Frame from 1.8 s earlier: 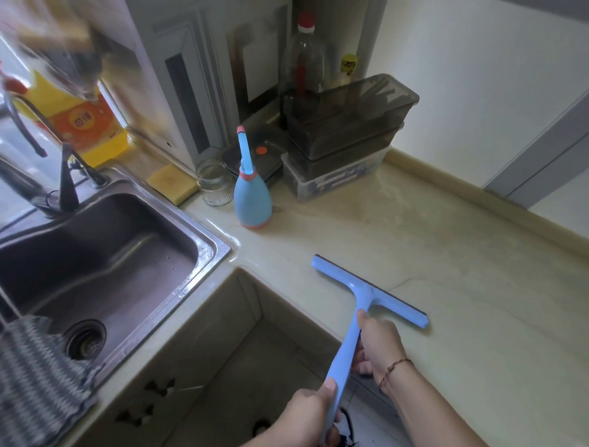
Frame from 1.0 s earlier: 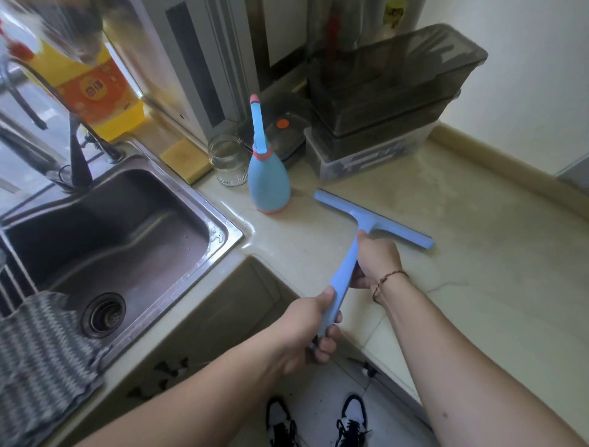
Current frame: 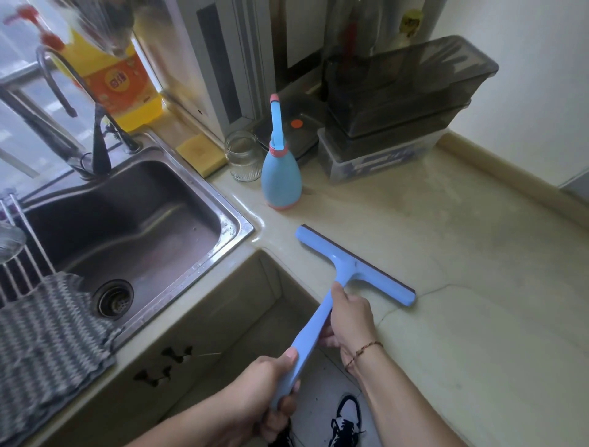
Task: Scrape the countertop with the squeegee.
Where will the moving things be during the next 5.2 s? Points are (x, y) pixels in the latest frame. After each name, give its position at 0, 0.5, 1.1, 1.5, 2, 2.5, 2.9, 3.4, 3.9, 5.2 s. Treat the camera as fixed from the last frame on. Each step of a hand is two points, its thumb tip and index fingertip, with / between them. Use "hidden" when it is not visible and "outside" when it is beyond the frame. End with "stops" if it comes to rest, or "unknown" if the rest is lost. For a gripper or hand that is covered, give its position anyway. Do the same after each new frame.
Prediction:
light blue squeegee: (340, 279) (456, 286) outside outside (557, 346) (543, 423) (568, 443) outside outside outside
left hand: (293, 346)/(292, 388) (407, 363)/(412, 386) outside (574, 305)/outside (508, 412)/outside outside outside outside outside outside
right hand: (334, 286)/(323, 306) (444, 293)/(428, 312) outside/(576, 267) (578, 255)/(559, 267) (532, 346)/(514, 354) (517, 415)/(500, 426) (537, 430)/outside outside outside outside

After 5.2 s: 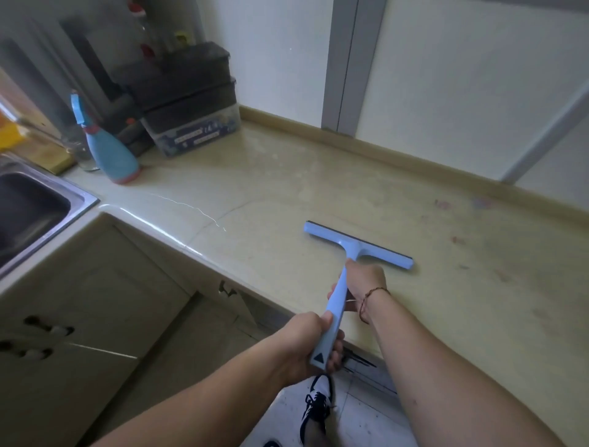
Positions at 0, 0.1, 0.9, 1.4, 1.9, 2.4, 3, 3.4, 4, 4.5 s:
light blue squeegee: (351, 258) (345, 269) (357, 289) (478, 193) (471, 203) (445, 285) (445, 326) (448, 350) (571, 268) (572, 222)
left hand: (323, 320)/(336, 343) (316, 336)/(329, 358) (326, 365)/(338, 392) (461, 223)/(477, 247) (460, 244)/(480, 258) (431, 353)/(454, 381) (427, 402)/(450, 441) (431, 439)/outside (558, 330)/(588, 361) (564, 262)/(588, 281)
right hand: (347, 265)/(341, 279) (339, 275)/(334, 291) (346, 287)/(339, 315) (469, 194)/(457, 210) (458, 207)/(449, 224) (430, 289)/(420, 308) (432, 326)/(422, 349) (436, 354)/(426, 381) (554, 265)/(550, 290) (550, 218)/(546, 234)

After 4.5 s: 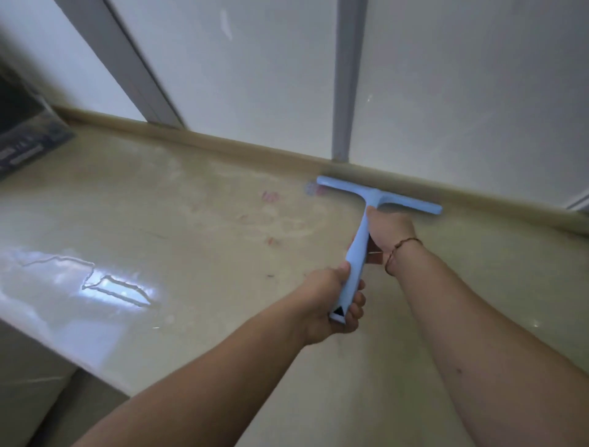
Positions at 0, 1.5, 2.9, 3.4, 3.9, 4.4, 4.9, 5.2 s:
light blue squeegee: (370, 208) outside (484, 251) (467, 343) outside outside outside (565, 334)
left hand: (346, 265)/(359, 289) outside (491, 327)/(485, 338) outside outside outside outside outside
right hand: (362, 203)/(364, 221) outside (483, 256)/(468, 269) (466, 356)/(454, 367) outside outside outside (561, 333)/(539, 357)

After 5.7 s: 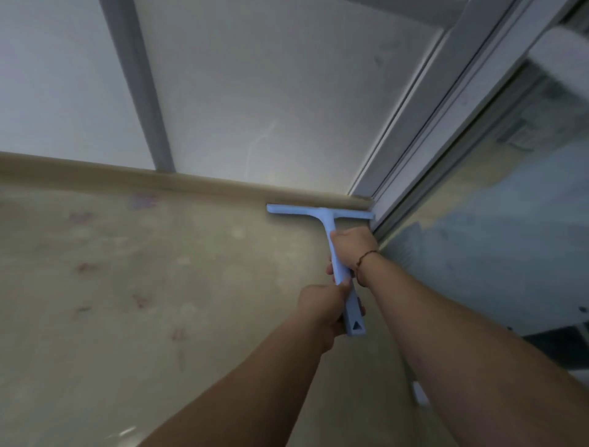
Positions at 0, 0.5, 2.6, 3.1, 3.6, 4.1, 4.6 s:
light blue squeegee: (329, 228) (331, 283) outside outside outside outside outside
left hand: (351, 280)/(355, 299) (357, 361)/(359, 381) outside outside outside outside outside
right hand: (333, 232)/(330, 249) (336, 295)/(339, 309) outside outside outside outside outside

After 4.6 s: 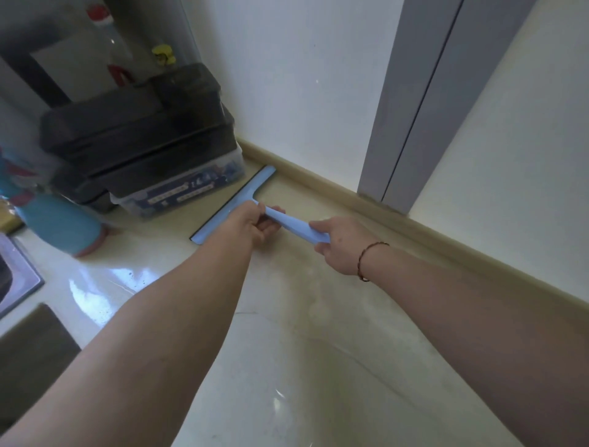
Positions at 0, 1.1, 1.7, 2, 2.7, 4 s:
light blue squeegee: (257, 204) (301, 230) (400, 294) (448, 321) (540, 378) outside
left hand: (263, 207)/(275, 212) (310, 232)/(322, 237) (423, 302)/(437, 302) (473, 331)/(492, 333) (564, 385)/outside outside
right hand: (318, 243)/(311, 228) (376, 277)/(366, 252) (525, 369)/(502, 327) outside/(565, 361) outside unknown

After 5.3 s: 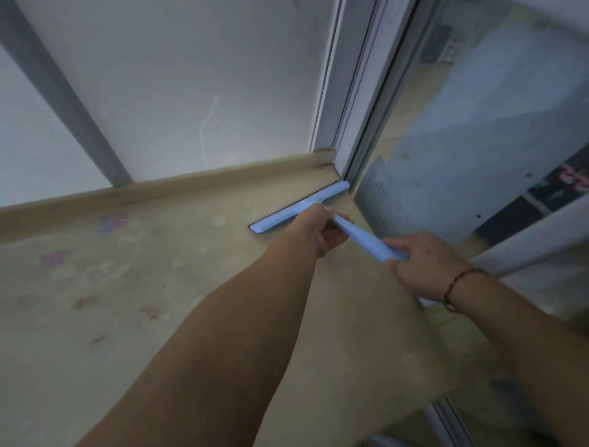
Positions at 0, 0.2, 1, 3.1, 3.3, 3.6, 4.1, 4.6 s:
light blue squeegee: (324, 211) (331, 226) (334, 269) (230, 345) (237, 345) (181, 378) outside outside
left hand: (334, 213)/(345, 220) (337, 230)/(349, 234) (352, 299)/(373, 342) (211, 387)/(184, 431) (200, 392)/(182, 443) (129, 428)/outside outside outside
right hand: (384, 258)/(377, 246) (381, 287)/(381, 277) (341, 365)/(344, 366) unknown

